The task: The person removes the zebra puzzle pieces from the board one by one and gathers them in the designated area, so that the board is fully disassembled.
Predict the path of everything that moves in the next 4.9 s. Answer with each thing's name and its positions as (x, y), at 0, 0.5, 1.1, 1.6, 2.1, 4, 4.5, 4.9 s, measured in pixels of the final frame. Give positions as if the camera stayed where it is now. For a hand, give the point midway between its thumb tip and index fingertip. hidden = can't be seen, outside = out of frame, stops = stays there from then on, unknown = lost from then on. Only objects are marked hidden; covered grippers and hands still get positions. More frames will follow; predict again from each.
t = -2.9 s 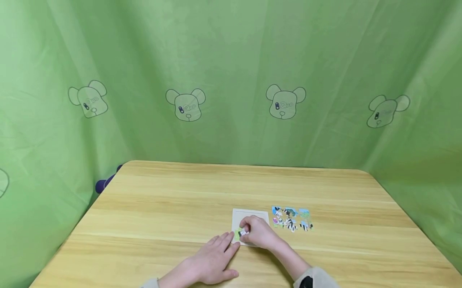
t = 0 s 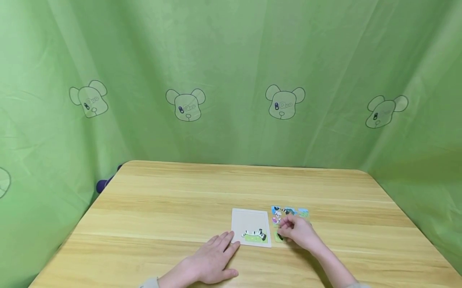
puzzle edge piece with grass and zebra leg: (253, 236) (253, 236) (250, 236) (251, 235) (251, 235) (295, 239) (293, 238) hidden
right hand: (288, 228) (268, 227) (263, 234) (263, 234) (265, 232) (306, 234) (306, 232) (293, 227)

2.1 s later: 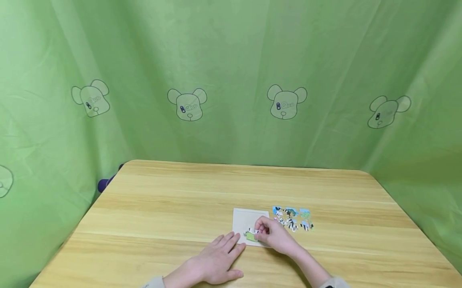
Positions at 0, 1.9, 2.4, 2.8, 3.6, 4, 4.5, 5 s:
puzzle edge piece with grass and zebra leg: (253, 235) (296, 239) (295, 238) hidden hidden hidden hidden hidden
corner puzzle piece with striped zebra leg: (264, 236) (264, 236) (264, 236) (264, 236) (263, 235) (262, 236) (266, 236) (284, 236)
right hand: (266, 232) (307, 234) (307, 233) (295, 227) (271, 232) (271, 234) (277, 229) (295, 228)

